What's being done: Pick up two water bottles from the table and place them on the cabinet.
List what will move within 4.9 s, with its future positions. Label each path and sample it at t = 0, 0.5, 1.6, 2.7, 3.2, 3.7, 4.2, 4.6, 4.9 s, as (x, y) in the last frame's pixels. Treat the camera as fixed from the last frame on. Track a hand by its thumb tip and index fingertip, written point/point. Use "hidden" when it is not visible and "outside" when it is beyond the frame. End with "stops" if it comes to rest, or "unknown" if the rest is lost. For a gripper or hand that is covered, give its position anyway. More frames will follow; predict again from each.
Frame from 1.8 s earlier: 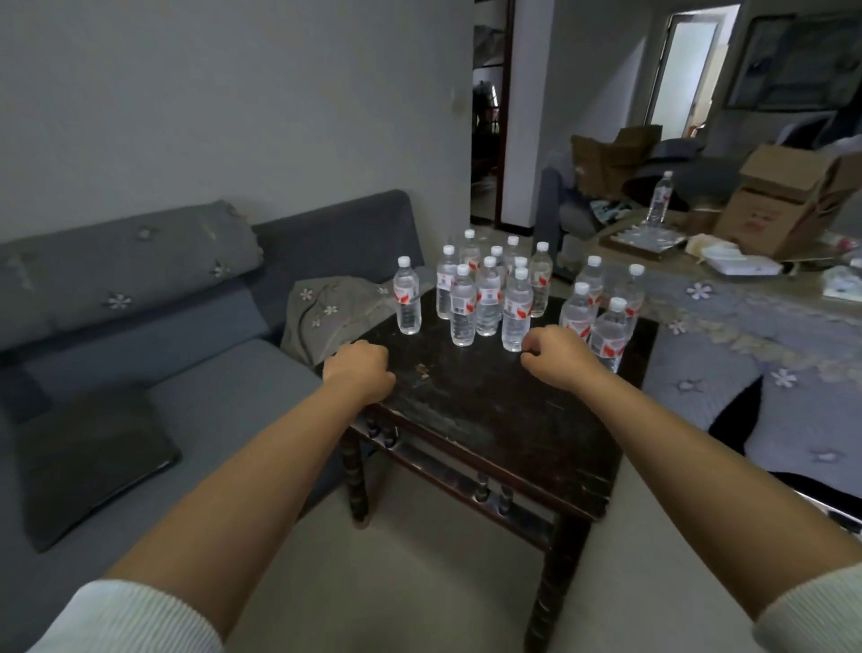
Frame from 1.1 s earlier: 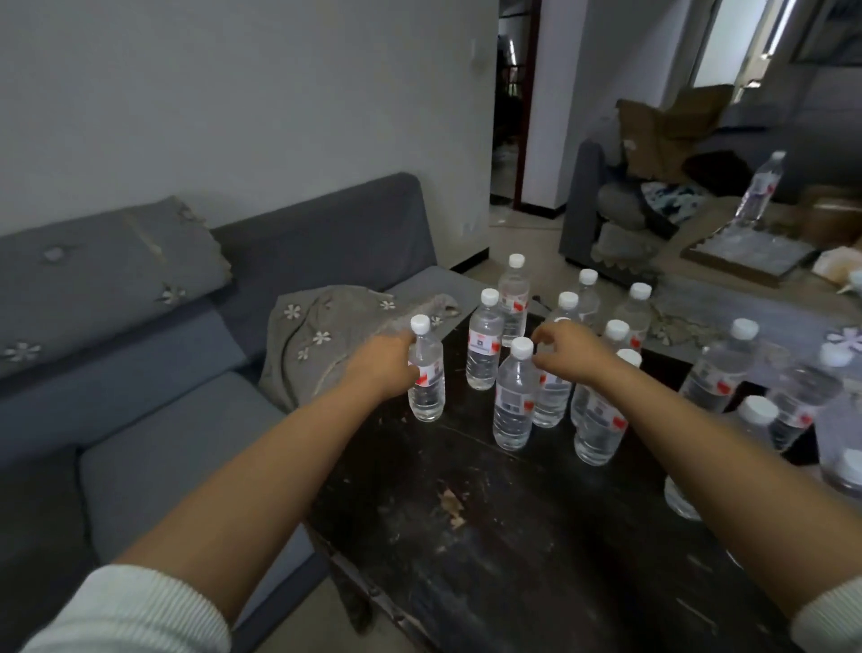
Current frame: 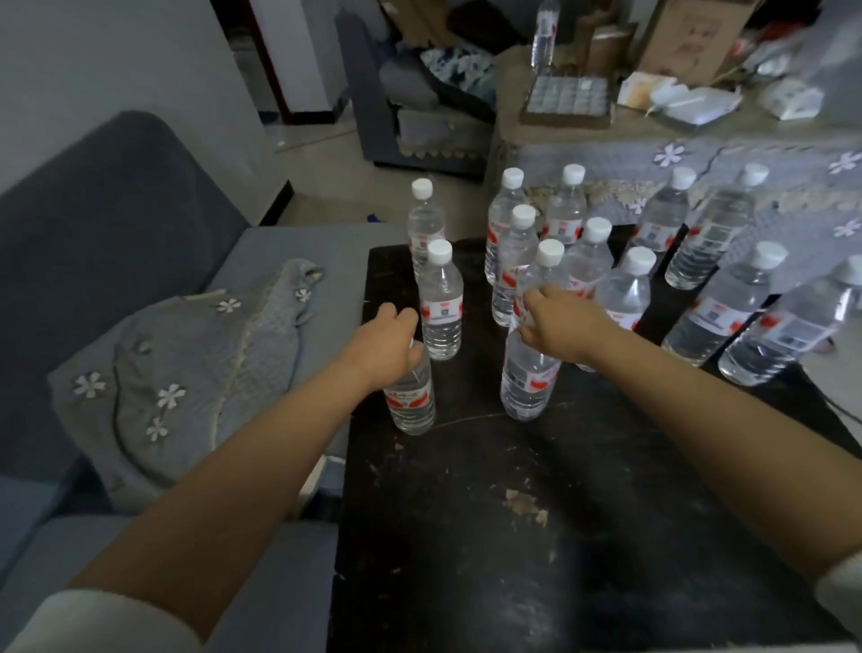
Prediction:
clear water bottle with red label: (409, 390) (451, 417) hidden hidden hidden hidden hidden hidden hidden
clear water bottle with red label: (529, 373) (570, 435) hidden hidden hidden hidden hidden hidden hidden
left hand: (423, 340)/(412, 326) (498, 381)/(491, 362) unknown
right hand: (514, 325)/(522, 301) (602, 429)/(594, 400) unknown

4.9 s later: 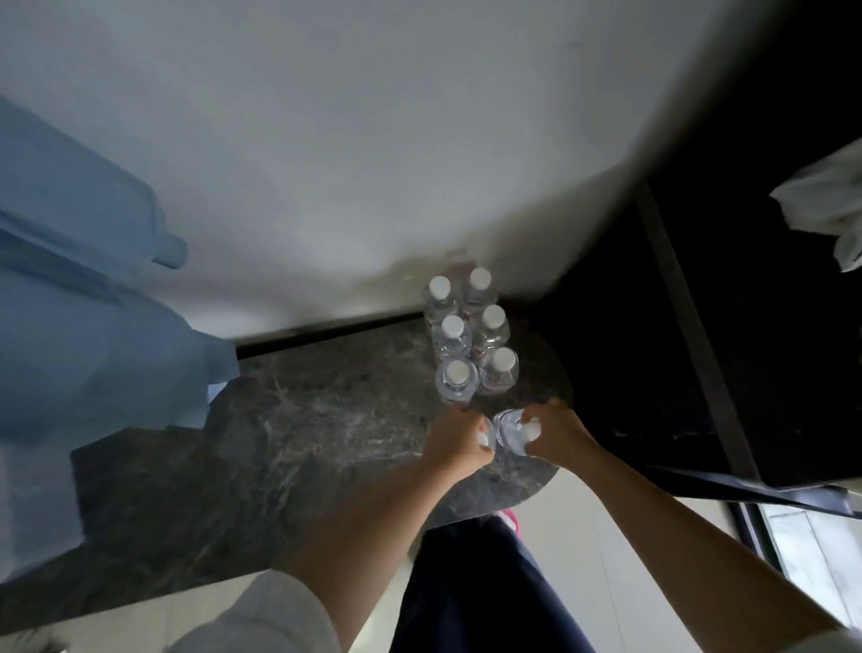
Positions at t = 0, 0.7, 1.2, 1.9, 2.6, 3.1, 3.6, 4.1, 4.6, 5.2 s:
clear water bottle with red label: (485, 436) (479, 420) (478, 419) (466, 424) stops
clear water bottle with red label: (513, 431) (500, 412) (502, 408) (506, 415) stops
left hand: (484, 443)/(481, 423) (485, 415)/(478, 399) (492, 423)/(474, 383) outside unknown
right hand: (523, 444)/(518, 413) (500, 418)/(497, 390) (508, 409)/(500, 380) (210, 539)/(223, 517) unknown

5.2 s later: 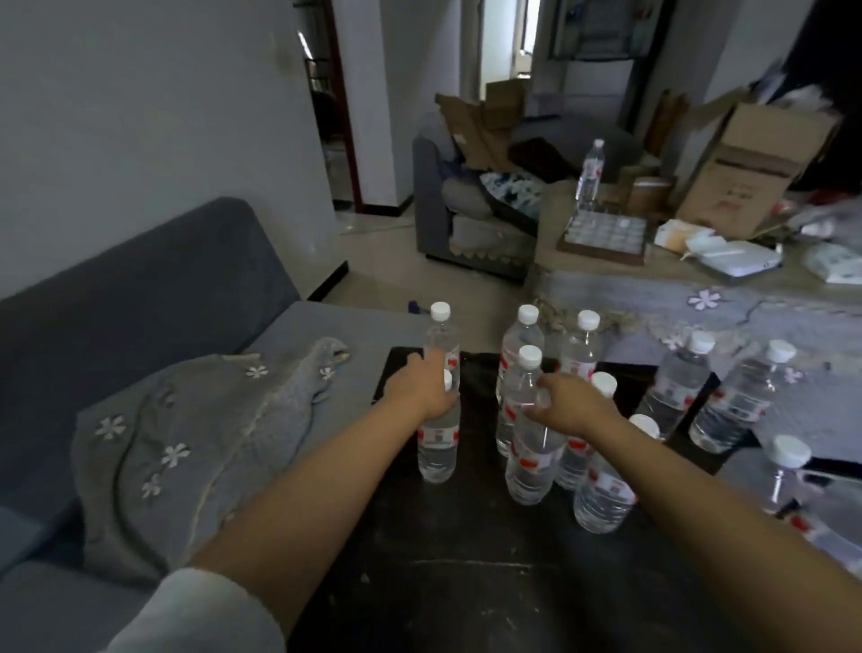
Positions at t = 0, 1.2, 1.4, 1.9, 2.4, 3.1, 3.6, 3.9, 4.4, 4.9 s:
clear water bottle with red label: (438, 431) outside outside hidden hidden hidden hidden hidden hidden hidden
clear water bottle with red label: (535, 452) outside hidden hidden hidden hidden hidden hidden hidden hidden
left hand: (457, 390)/(440, 351) outside unknown
right hand: (521, 404)/(535, 378) outside unknown

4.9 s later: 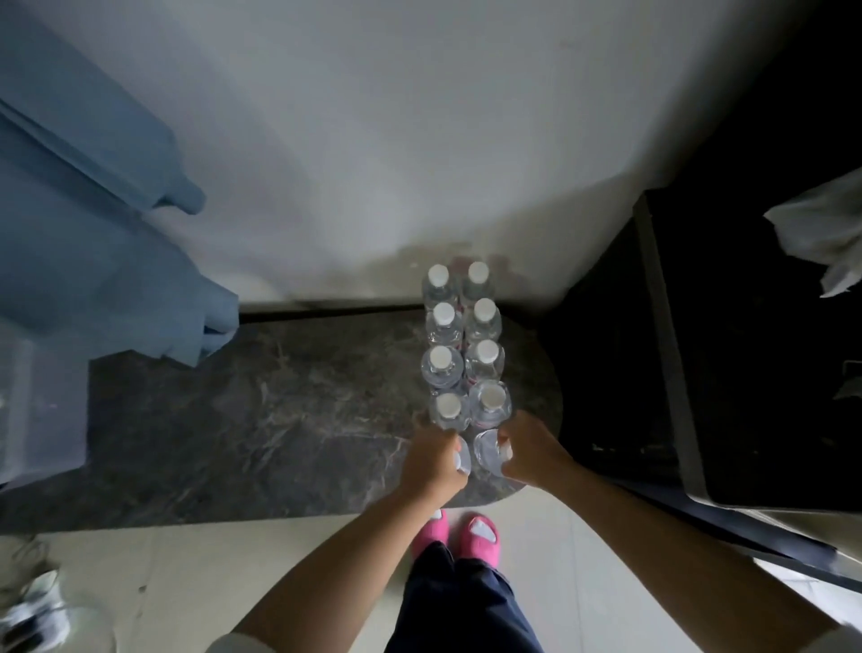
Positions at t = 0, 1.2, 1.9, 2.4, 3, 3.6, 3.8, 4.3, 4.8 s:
left hand: (461, 464)/(457, 442) (456, 462)/(457, 434) (191, 538)/(192, 514) outside unknown
right hand: (504, 458)/(496, 433) (486, 450)/(485, 427) (290, 462)/(314, 445) outside unknown

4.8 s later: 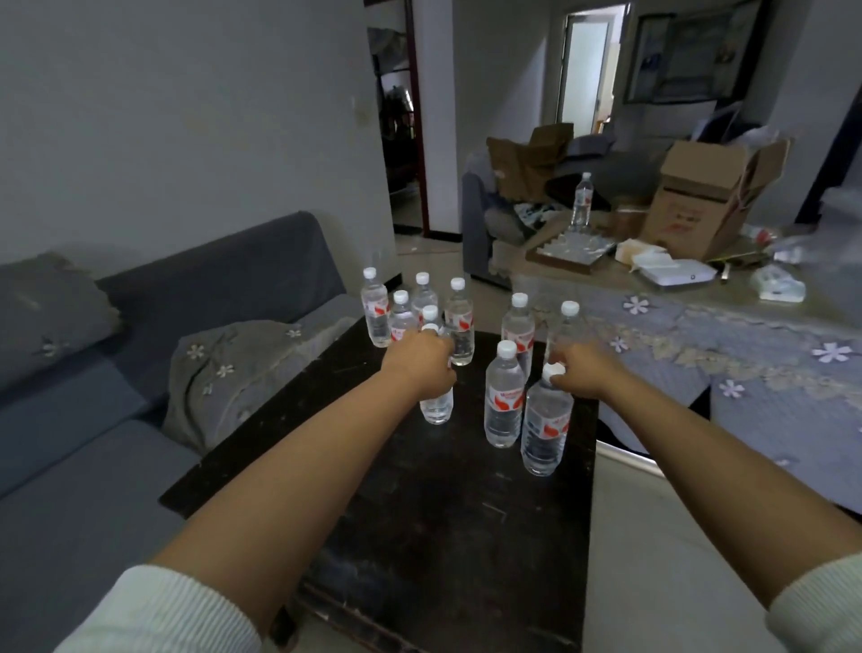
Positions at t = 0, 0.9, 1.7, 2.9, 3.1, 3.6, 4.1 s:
clear water bottle with red label: (504, 397) (507, 407) outside hidden hidden hidden hidden
clear water bottle with red label: (545, 424) (563, 447) hidden hidden hidden hidden hidden
left hand: (450, 367)/(446, 347) (520, 374)/(517, 361) outside unknown
right hand: (548, 377)/(550, 372) (552, 410)/(565, 397) unknown

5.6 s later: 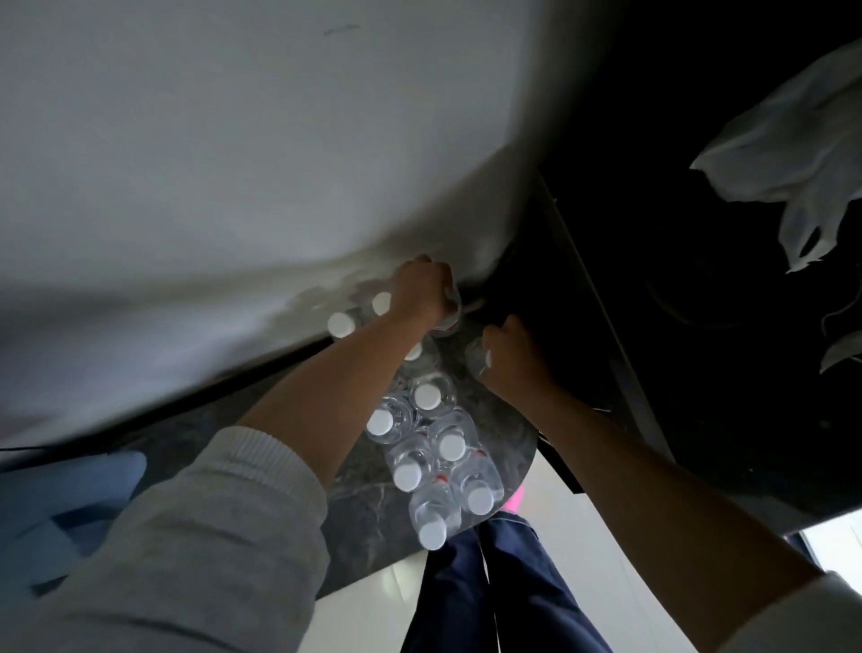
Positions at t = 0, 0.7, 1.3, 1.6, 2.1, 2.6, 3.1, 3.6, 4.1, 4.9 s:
clear water bottle with red label: (478, 357) (476, 362) (447, 340) (443, 337) (440, 340) hidden hidden hidden hidden hidden
left hand: (449, 306)/(444, 284) (452, 295)/(438, 272) (361, 289)/(360, 279) (347, 323)/(337, 300) (341, 339)/(337, 316) (179, 560)/(173, 526) outside unknown
right hand: (478, 355)/(486, 330) (480, 367)/(482, 347) (446, 345)/(449, 327) (440, 345)/(446, 326) (436, 350)/(442, 320) (258, 445)/(252, 416) outside unknown

